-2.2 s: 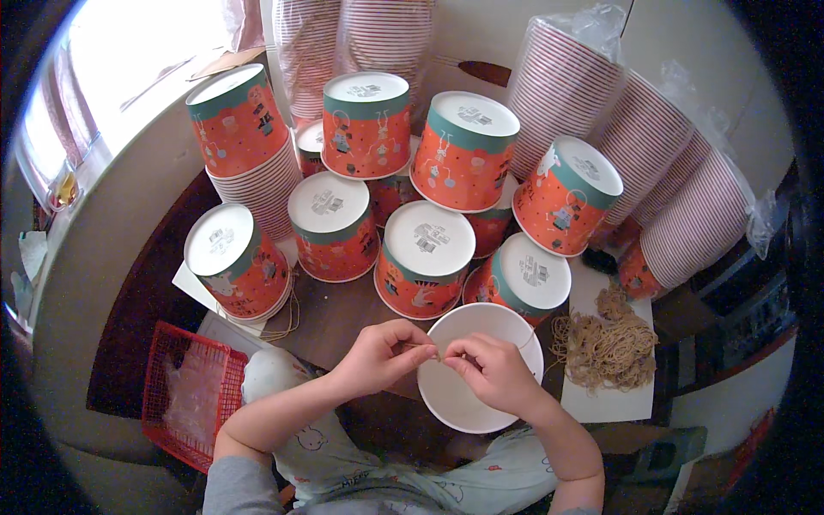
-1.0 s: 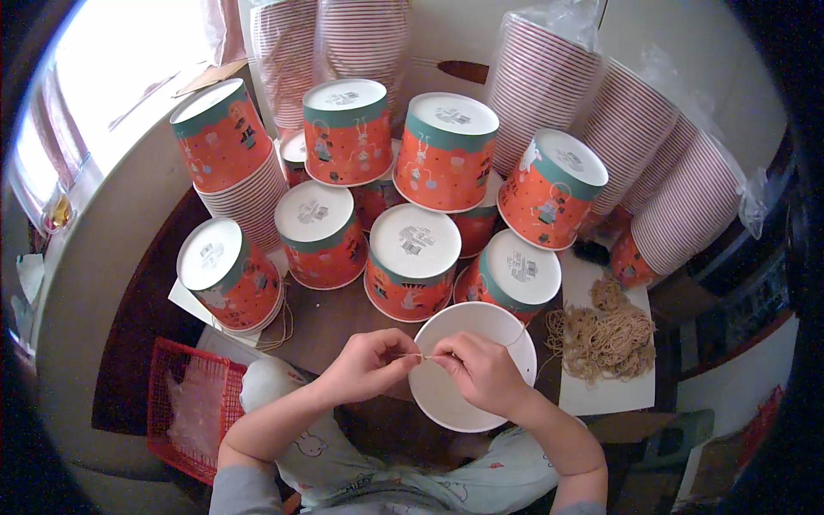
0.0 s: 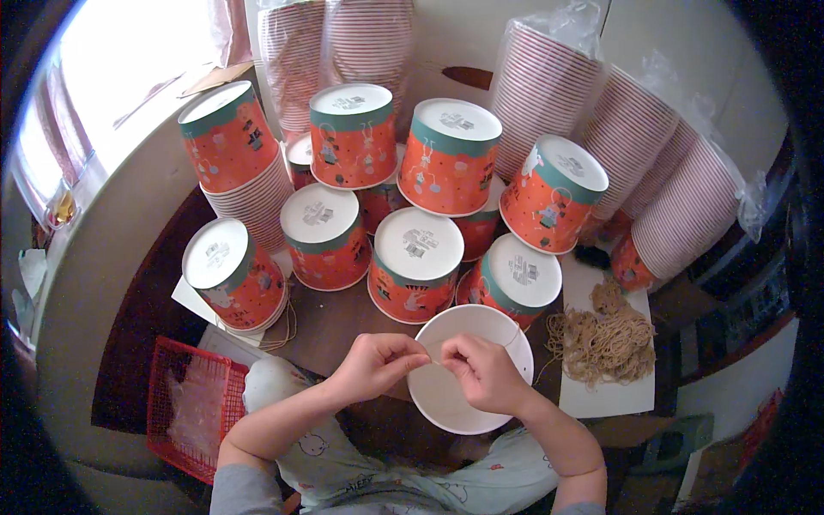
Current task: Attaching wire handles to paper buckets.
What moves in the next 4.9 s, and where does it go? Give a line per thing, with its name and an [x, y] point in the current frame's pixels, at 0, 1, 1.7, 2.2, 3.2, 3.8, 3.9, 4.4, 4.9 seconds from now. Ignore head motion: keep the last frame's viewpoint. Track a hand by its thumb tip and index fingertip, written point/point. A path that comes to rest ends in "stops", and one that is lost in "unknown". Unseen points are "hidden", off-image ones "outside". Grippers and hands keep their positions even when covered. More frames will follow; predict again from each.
orange paper bucket with white inside: [470, 370] [466, 371] [480, 376] [479, 373] [494, 387] [479, 366] [491, 365] [497, 373] [498, 373]
piece of brown twine: [436, 362] [461, 338] [467, 344] [470, 339] [636, 393] [525, 336] [506, 366] [466, 347] [461, 354]
left hand: [422, 360]/[423, 359] [411, 365]/[411, 358] [417, 368]/[419, 357] [407, 363]/[409, 357] [490, 335]/[507, 326] [437, 337]/[446, 313] [442, 357]/[446, 312] [438, 345]/[450, 328] [439, 354]/[452, 336]
right hand: [446, 363]/[448, 355] [499, 314]/[514, 298] [500, 316]/[508, 309] [510, 311]/[518, 301] [693, 385]/[688, 364] [531, 341]/[526, 337] [509, 345]/[502, 345] [476, 357]/[478, 360] [471, 364]/[476, 367]

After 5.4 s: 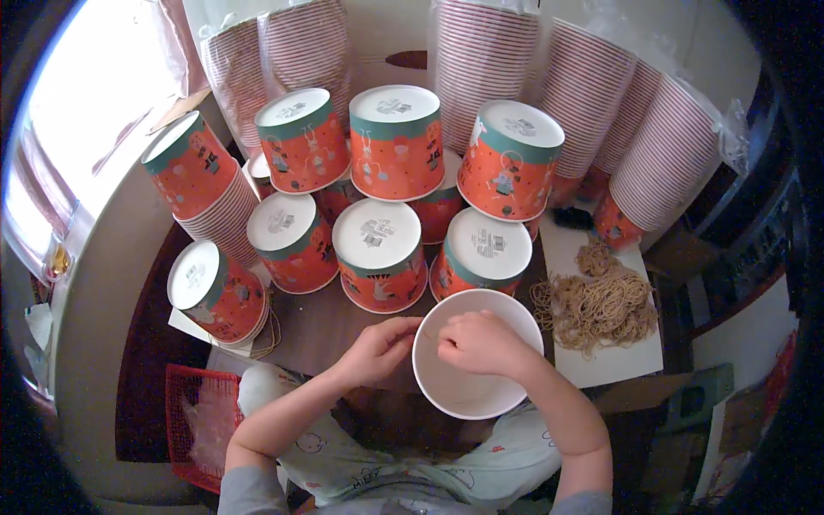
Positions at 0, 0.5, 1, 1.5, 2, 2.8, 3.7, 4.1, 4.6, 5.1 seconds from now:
piece of brown twine: [436, 336] [430, 333] [423, 332] [418, 309] [444, 278] [433, 316] [433, 349] [423, 343] stops
left hand: [413, 339]/[426, 321] [410, 337]/[417, 325] [395, 324]/[396, 326] [394, 302]/[392, 305] [425, 306]/[432, 306] [432, 351]/[438, 358] [419, 342]/[428, 348] [418, 345]/[421, 338] [415, 347]/[411, 337] [403, 342]/[409, 333]
right hand: [445, 344]/[452, 347] [443, 339]/[449, 342] [439, 347]/[447, 346] [424, 333]/[425, 299] [440, 290]/[431, 297] [428, 285]/[424, 275] [435, 358]/[439, 358] [427, 354]/[429, 341] stops

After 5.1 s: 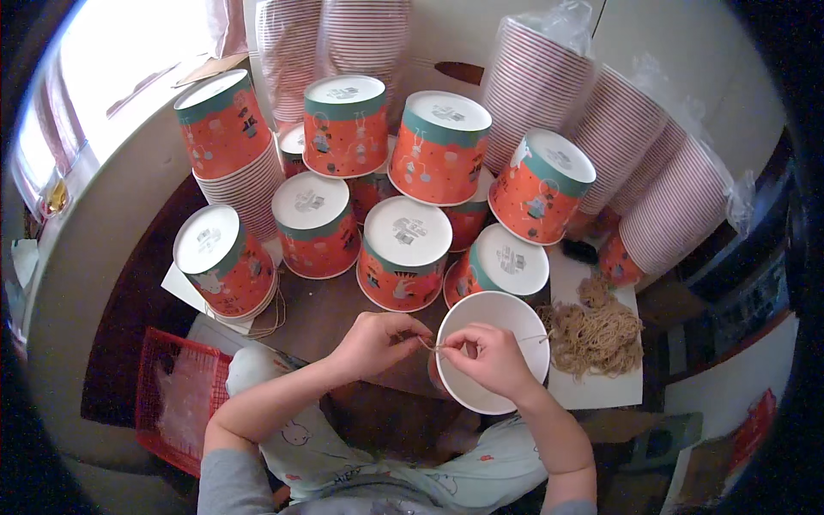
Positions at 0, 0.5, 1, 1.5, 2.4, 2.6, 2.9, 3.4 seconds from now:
left hand: [419, 342]/[426, 334] [431, 348]/[433, 339] [434, 349]/[428, 340] [430, 343]/[417, 334] stops
right hand: [445, 352]/[449, 346] [445, 350]/[449, 344] [445, 350]/[449, 344] [451, 346]/[453, 323] [439, 357]/[448, 350] [440, 356]/[447, 349] [440, 357]/[447, 344] [442, 357]/[436, 344]

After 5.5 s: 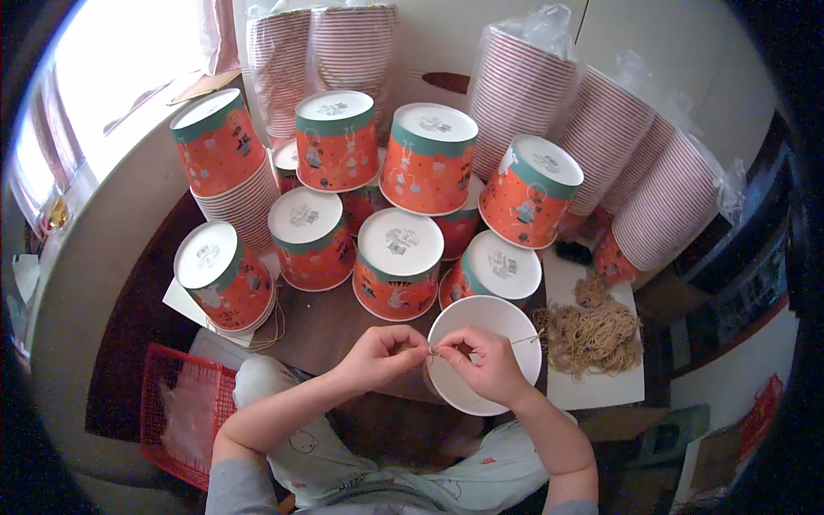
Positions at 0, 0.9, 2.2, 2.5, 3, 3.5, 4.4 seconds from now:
piece of brown twine: [433, 350] [434, 350] [447, 349] [465, 333] [512, 316] [516, 316] [516, 335]
left hand: [427, 352]/[428, 354] [421, 341]/[424, 336] [436, 358]/[431, 349] [428, 360]/[425, 352] [429, 362]/[437, 341] [428, 342]/[429, 341] [412, 327]/[421, 320]
right hand: [442, 351]/[442, 346] [444, 350]/[445, 348] [452, 341]/[465, 322] [494, 310]/[508, 295] [532, 293]/[540, 282] [537, 289]/[545, 281] [523, 303]/[526, 289]

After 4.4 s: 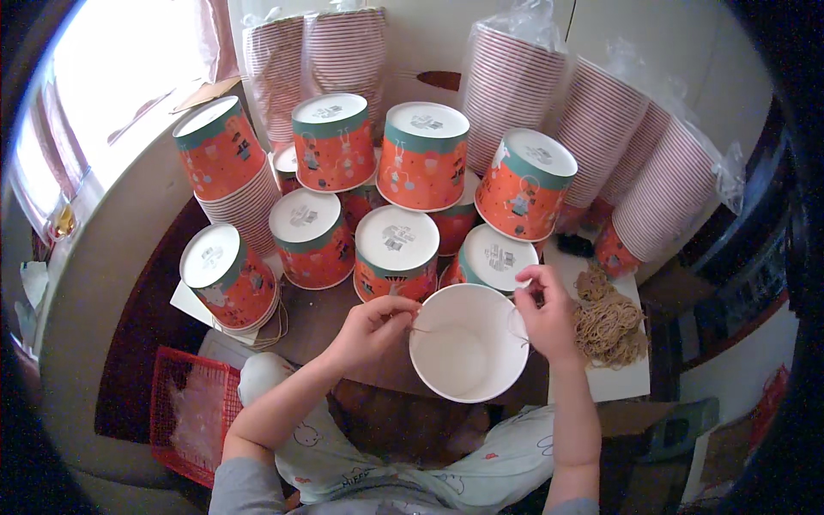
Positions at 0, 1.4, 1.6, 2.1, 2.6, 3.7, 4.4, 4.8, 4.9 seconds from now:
orange paper bucket with white inside: [469, 342] [473, 345] [471, 344] [465, 341] [467, 342] [464, 342] [446, 343] [237, 233] [184, 211]
piece of brown twine: [512, 327] [431, 328] [435, 337] [429, 320] [425, 322] [423, 324] [450, 407] [273, 415] [239, 375]
left hand: [409, 321]/[418, 314] [424, 342]/[424, 324] [425, 338]/[424, 325] [415, 323]/[417, 316] [419, 325]/[415, 316] [403, 317]/[406, 313] [400, 322]/[393, 318] [195, 306]/[187, 311] [167, 291]/[160, 299]
right hand: [519, 295]/[522, 281] [433, 325]/[441, 332] [429, 322]/[439, 337] [432, 317]/[433, 326] [427, 317]/[425, 322] [434, 330]/[438, 333] [424, 418]/[424, 410] [306, 441]/[307, 436] [270, 399]/[266, 389]

